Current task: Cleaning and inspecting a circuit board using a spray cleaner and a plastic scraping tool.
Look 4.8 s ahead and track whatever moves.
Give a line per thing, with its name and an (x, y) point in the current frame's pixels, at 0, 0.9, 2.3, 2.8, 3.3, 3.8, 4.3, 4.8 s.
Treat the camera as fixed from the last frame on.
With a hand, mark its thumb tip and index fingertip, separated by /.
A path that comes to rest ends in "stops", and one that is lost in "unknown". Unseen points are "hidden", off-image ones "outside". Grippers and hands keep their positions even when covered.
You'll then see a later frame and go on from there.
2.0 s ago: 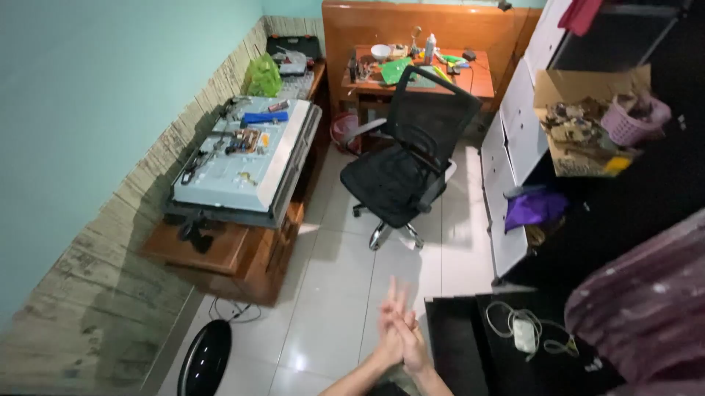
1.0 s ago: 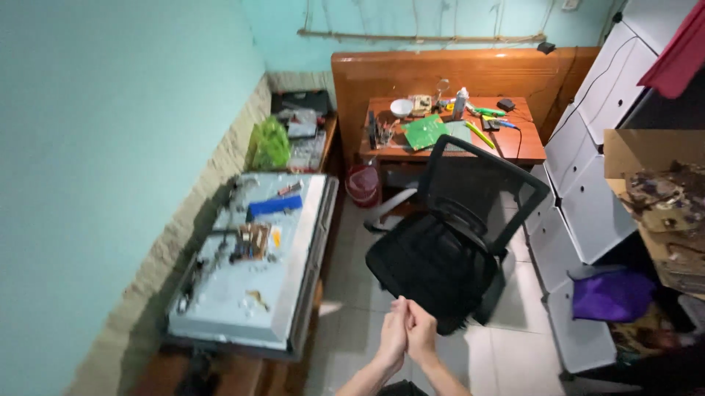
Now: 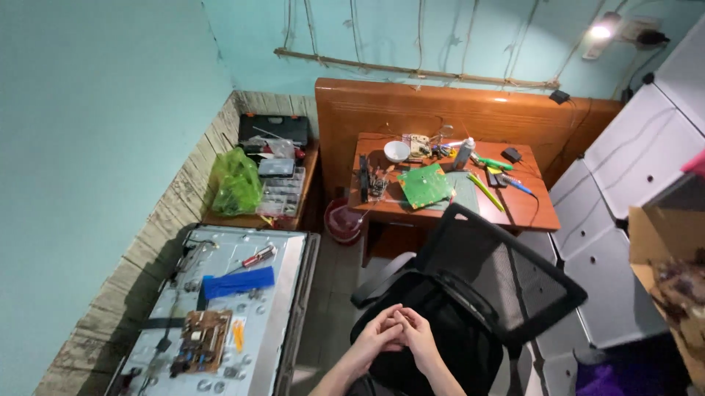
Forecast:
left hand: (403, 330)/(405, 310) (329, 256)/(342, 243) (353, 171)/(358, 170) (388, 148)/(391, 151) (423, 129)/(420, 129) (426, 142)/(424, 142) (429, 175)/(426, 171) (428, 191)/(425, 186)
right hand: (396, 316)/(391, 318) (334, 232)/(324, 252) (377, 172)/(362, 185) (404, 156)/(391, 167) (439, 132)/(426, 144) (451, 142)/(435, 154) (466, 182)/(450, 187) (458, 189)/(446, 193)

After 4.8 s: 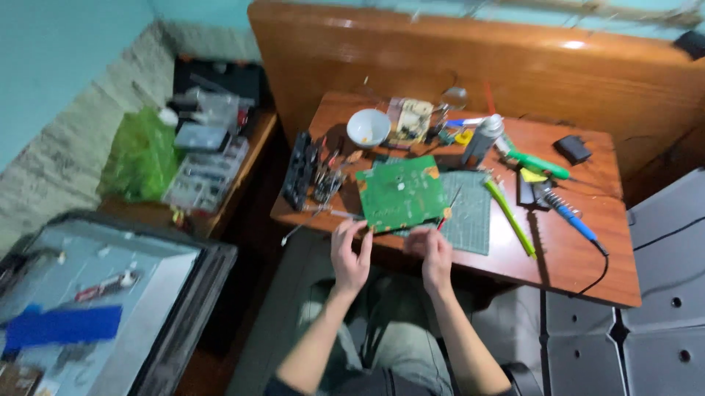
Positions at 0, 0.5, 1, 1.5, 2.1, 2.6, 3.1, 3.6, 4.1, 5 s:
left hand: (370, 234)/(366, 225) (376, 194)/(374, 187) (374, 201)/(372, 190) (378, 192)/(374, 177) (378, 176)/(374, 167) (380, 169)/(376, 164) (376, 185)/(376, 171) (380, 186)/(379, 170) (380, 178)/(383, 167) (379, 181)/(385, 171)
right hand: (432, 232)/(411, 235) (450, 197)/(427, 199) (453, 196)/(429, 200) (428, 180)/(412, 187) (397, 143)/(389, 158) (420, 133)/(419, 134) (434, 179)/(440, 170) (428, 198)/(439, 181) (425, 198)/(432, 180) (425, 196)/(431, 179)

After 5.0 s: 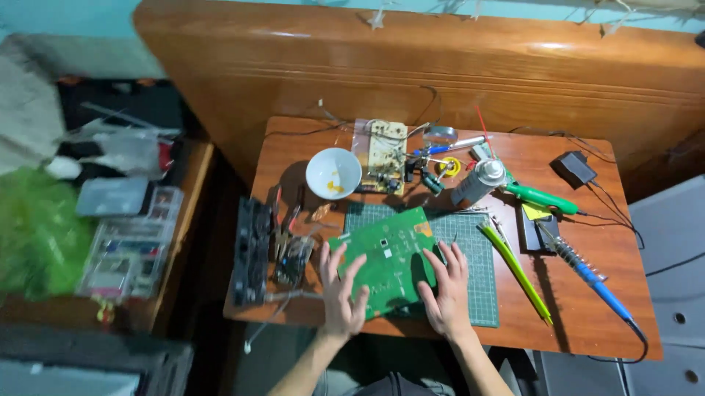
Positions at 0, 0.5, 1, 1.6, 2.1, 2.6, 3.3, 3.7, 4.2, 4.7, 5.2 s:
left hand: (363, 288)/(365, 257) (369, 288)/(365, 257) (379, 293)/(365, 256) (382, 295)/(365, 254) (374, 294)/(358, 254) (374, 295)/(355, 255) (347, 306)/(348, 267) (344, 289)/(357, 258) (356, 265)/(362, 244) (354, 264)/(356, 242) (363, 285)/(356, 251)
right hand: (421, 281)/(425, 253) (422, 288)/(429, 252) (423, 286)/(428, 258) (428, 283)/(429, 259) (432, 279)/(434, 256) (439, 278)/(439, 255) (444, 280)/(438, 255) (428, 277)/(430, 251) (422, 278)/(433, 249) (422, 272)/(432, 244) (424, 284)/(431, 255)

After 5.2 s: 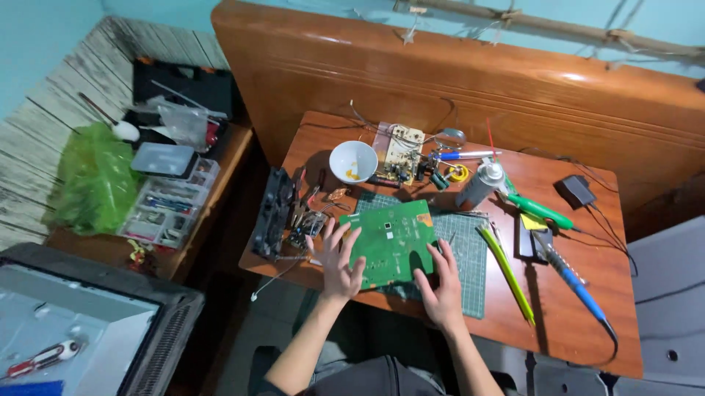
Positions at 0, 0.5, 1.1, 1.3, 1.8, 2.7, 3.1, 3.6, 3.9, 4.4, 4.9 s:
left hand: (362, 257)/(361, 230) (367, 258)/(363, 234) (364, 256)/(363, 236) (365, 256)/(364, 235) (363, 256)/(364, 236) (373, 269)/(374, 244) (376, 276)/(390, 252) (365, 265)/(381, 244) (367, 263)/(379, 242) (367, 252)/(375, 231) (382, 257)/(378, 238)
right hand: (417, 271)/(427, 246) (418, 270)/(426, 248) (424, 273)/(419, 252) (430, 273)/(418, 251) (429, 278)/(423, 249) (428, 273)/(442, 245) (437, 265)/(457, 242) (435, 270)/(448, 248) (415, 270)/(430, 246) (422, 265)/(436, 243) (418, 268)/(432, 249)

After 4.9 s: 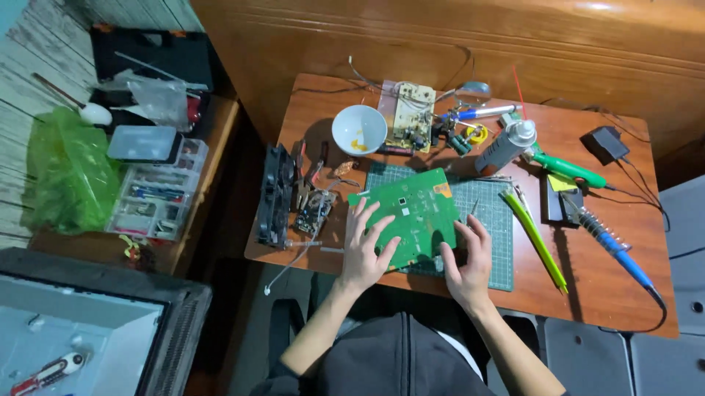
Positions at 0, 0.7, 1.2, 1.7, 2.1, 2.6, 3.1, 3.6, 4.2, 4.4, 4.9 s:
green circuit board: (405, 220) (405, 220) (405, 220) (405, 220) (408, 220) (416, 216) (422, 218) (421, 220) (423, 220) (424, 220) (428, 215)
left hand: (400, 239)/(395, 218) (397, 219)/(389, 195) (393, 219)/(385, 196) (395, 221)/(385, 195) (386, 216)/(385, 198) (394, 212)/(395, 196) (399, 217)/(405, 207) (402, 219)/(407, 209) (405, 223)/(413, 213) (407, 223)/(415, 213) (398, 234)/(370, 193)
right hand: (440, 246)/(454, 225) (416, 241)/(422, 219) (414, 239)/(427, 213) (413, 225)/(420, 208) (435, 220)/(455, 196) (447, 215)/(470, 191) (445, 210)/(464, 200) (446, 210)/(466, 202) (447, 209)/(465, 203) (449, 209)/(466, 203) (467, 204)/(472, 196)

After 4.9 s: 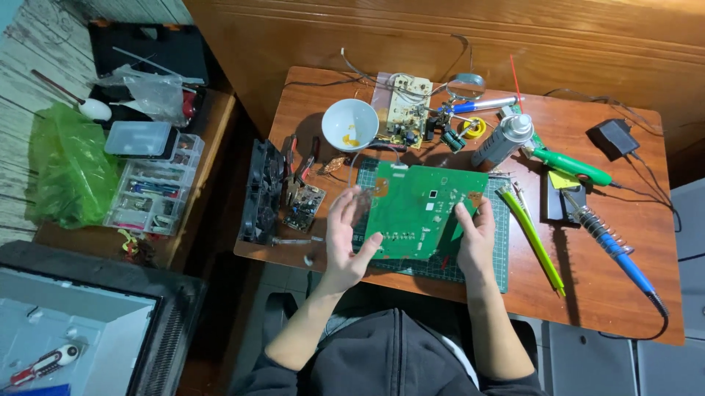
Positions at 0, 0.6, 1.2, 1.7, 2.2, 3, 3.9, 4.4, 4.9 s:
green circuit board: (421, 212) (392, 216) (376, 203) (385, 205) (406, 212) stops
translucent white plastic stick: hidden hidden hidden (479, 207) (484, 218) stops
left hand: (381, 234)/(352, 192) (346, 203)/(328, 190) (327, 195)/(308, 184) (338, 197)/(318, 187) (363, 200)/(345, 188) (366, 200)/(350, 187) (376, 210)/(353, 187) (374, 205)/(350, 188) (373, 207)/(358, 181)
right hand: (459, 202)/(465, 193) (469, 208)/(468, 191) (411, 253)/(421, 249) (517, 249)/(524, 250) (503, 239)/(510, 241) (420, 233)/(417, 230) (408, 225)/(415, 226) (450, 212)/(453, 212) (452, 207)/(450, 209)

